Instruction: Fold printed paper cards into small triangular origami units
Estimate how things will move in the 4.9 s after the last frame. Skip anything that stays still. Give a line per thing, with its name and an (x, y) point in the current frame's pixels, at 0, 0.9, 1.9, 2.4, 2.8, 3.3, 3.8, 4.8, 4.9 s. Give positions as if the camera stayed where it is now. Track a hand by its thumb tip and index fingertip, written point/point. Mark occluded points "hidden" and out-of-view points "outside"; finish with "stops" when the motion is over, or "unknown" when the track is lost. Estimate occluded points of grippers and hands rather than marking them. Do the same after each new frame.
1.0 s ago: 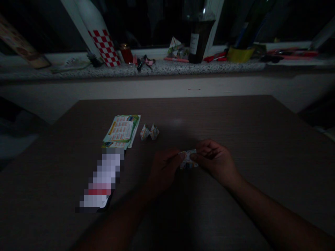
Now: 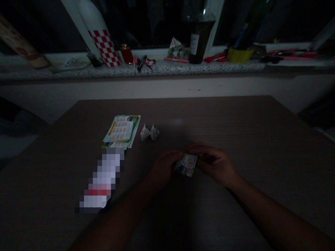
folded printed paper origami unit: (187, 165) (192, 156) (190, 150) (190, 152) (187, 159) (193, 160) (192, 161) (194, 158) (194, 158)
left hand: (183, 154)/(184, 158) (183, 161)/(185, 154) (184, 154)/(181, 158) (187, 157)/(179, 157) (187, 156)/(187, 160) (190, 156)/(191, 159) (190, 158)/(189, 162) stops
right hand: (193, 161)/(190, 153) (198, 151)/(197, 150) (196, 153)/(201, 158) (195, 152)/(202, 157) (194, 158)/(199, 155) (193, 162)/(200, 175) (200, 155)/(202, 178) (190, 166)/(206, 180) (190, 167)/(204, 182)

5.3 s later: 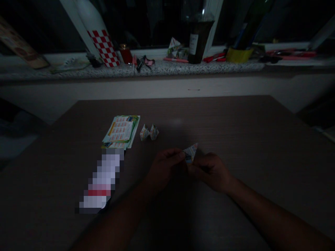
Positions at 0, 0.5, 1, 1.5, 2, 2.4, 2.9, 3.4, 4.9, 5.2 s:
folded printed paper origami unit: (190, 153) (189, 158) (194, 160) (194, 165) (196, 167) (196, 166) (187, 154) (188, 153) (188, 172) (188, 173)
left hand: (188, 155)/(186, 159) (186, 155)/(187, 159) (188, 159)/(187, 161) (189, 159)/(188, 159) (191, 160)/(189, 160) (194, 163)/(195, 163) (184, 152)/(185, 156) (186, 153)/(186, 155) (189, 159)/(184, 174) (190, 161)/(184, 176)
right hand: (189, 169)/(199, 180) (193, 161)/(190, 167) (192, 162)/(190, 154) (195, 164)/(191, 158) (193, 164)/(191, 165) (188, 167)/(193, 162) (188, 165)/(188, 157) (192, 156)/(188, 157) (190, 165)/(198, 176) (189, 166)/(197, 176)

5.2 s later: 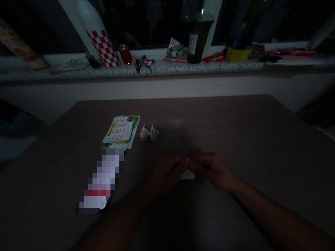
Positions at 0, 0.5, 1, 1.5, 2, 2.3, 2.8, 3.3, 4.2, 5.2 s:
folded printed paper origami unit: (188, 173) (192, 168) (188, 168) (189, 168) (188, 168) (187, 166) (188, 165) (187, 163) (190, 170) (198, 154)
left hand: (190, 161)/(184, 176) (190, 162)/(188, 176) (185, 159)/(180, 174) (187, 159)/(184, 174) (188, 159)/(185, 174) (187, 157)/(184, 172) (186, 156)/(189, 172) (185, 154)/(188, 171) (189, 161)/(188, 166) (186, 165)/(186, 168)
right hand: (189, 166)/(197, 176) (190, 160)/(190, 165) (189, 163)/(189, 166) (188, 162)/(186, 164) (188, 165)/(197, 176) (189, 161)/(195, 175) (191, 160)/(194, 174) (190, 159)/(192, 172) (191, 165)/(194, 170) (207, 141)/(204, 144)

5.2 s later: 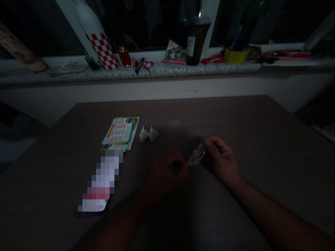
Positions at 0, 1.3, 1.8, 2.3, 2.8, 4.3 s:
folded printed paper origami unit: (197, 155) (191, 165) (194, 170) (197, 176) (186, 155) (188, 153)
left hand: (185, 166)/(185, 168) (190, 160)/(189, 167) (193, 164)/(190, 172) (197, 171)/(191, 180) (184, 153)/(185, 161) (185, 159)/(188, 159)
right hand: (206, 142)/(203, 145) (193, 161)/(199, 176) (194, 162)/(201, 178) (197, 157)/(203, 176) (193, 161)/(198, 172) (187, 163)/(182, 158)

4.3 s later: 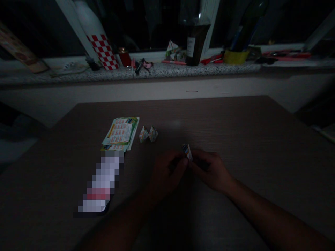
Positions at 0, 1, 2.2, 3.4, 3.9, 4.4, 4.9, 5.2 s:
folded printed paper origami unit: (188, 153) (186, 161) (181, 159) (151, 131) (152, 133) (151, 132) (155, 133) (154, 131)
pair of folded paper origami units: (149, 135) (149, 135) (149, 135) (141, 134) (140, 134) (143, 132) (148, 133) (149, 133)
left hand: (185, 160)/(188, 160) (184, 159)/(187, 163) (182, 155)/(182, 160) (144, 134)/(148, 133) (141, 134)/(143, 131) (144, 140)/(148, 135) (148, 142)/(152, 135) (148, 142)/(153, 135)
right hand: (187, 163)/(182, 159) (189, 160)/(188, 164) (187, 161)/(178, 157) (157, 130)/(158, 134) (158, 132)/(156, 135) (158, 133)/(156, 136) (158, 134)/(157, 135) (157, 131)/(156, 133)

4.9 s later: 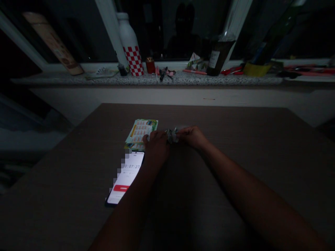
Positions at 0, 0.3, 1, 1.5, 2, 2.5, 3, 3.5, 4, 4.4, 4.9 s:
green printed calendar card: (140, 132) (140, 132) (140, 132) (140, 132) (140, 126) (144, 132) (141, 131) (204, 154) (210, 162) (209, 160) (208, 160)
left hand: (168, 144)/(171, 137) (167, 143)/(171, 137) (167, 142)/(172, 140) (166, 142)/(170, 140) (152, 137)/(152, 131) (147, 142)/(147, 140) (146, 136)/(141, 139) (208, 150)/(204, 151) (208, 158)/(202, 157) (204, 156)/(202, 157) (203, 155)/(200, 154)
right hand: (176, 136)/(174, 138) (175, 133)/(174, 135) (176, 136)/(174, 140) (174, 135)/(173, 139) (181, 135)/(180, 139) (186, 142)/(185, 146) (186, 144)/(184, 146) (207, 157)/(202, 143) (210, 160)/(209, 152) (213, 156)/(212, 148) (211, 156)/(212, 148)

